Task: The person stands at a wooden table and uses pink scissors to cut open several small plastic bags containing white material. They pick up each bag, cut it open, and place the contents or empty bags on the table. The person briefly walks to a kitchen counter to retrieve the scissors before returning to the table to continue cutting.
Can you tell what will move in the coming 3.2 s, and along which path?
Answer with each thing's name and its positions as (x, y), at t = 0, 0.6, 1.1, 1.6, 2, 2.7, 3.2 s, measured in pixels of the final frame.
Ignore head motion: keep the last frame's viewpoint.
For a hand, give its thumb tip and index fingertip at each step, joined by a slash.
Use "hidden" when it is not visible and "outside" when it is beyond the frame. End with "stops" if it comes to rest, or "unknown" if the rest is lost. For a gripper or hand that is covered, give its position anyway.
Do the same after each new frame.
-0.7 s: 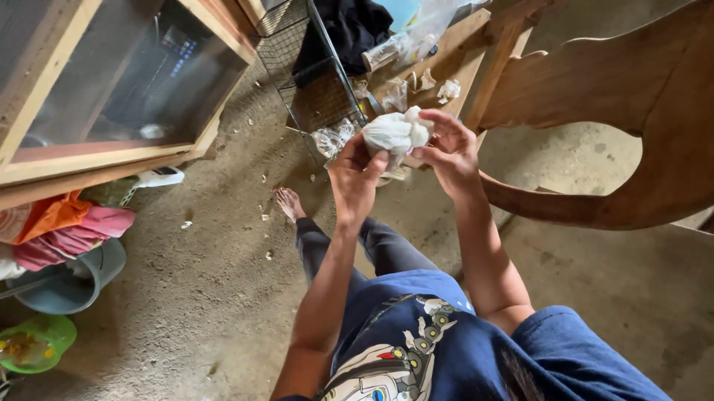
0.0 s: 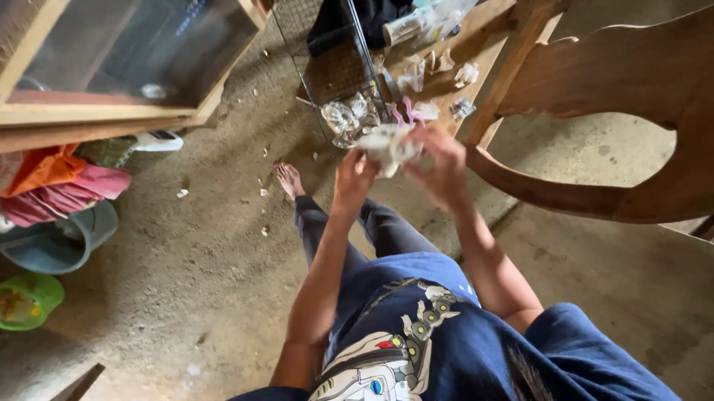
small white plastic bag: (388, 146) (383, 183) (408, 156) (352, 111) hidden hidden (365, 97)
left hand: (378, 160)/(373, 145) (368, 192)/(375, 180) (363, 121)/(361, 112) (366, 132)/(367, 124) (372, 139)/(369, 124) (337, 124)/(340, 114) (334, 121)/(338, 99)
right hand: (402, 161)/(406, 140) (381, 199)/(384, 162) (401, 162)/(416, 147) (354, 125)/(352, 122) (345, 106)/(347, 108) (354, 109)/(354, 107) (426, 93)/(414, 82)

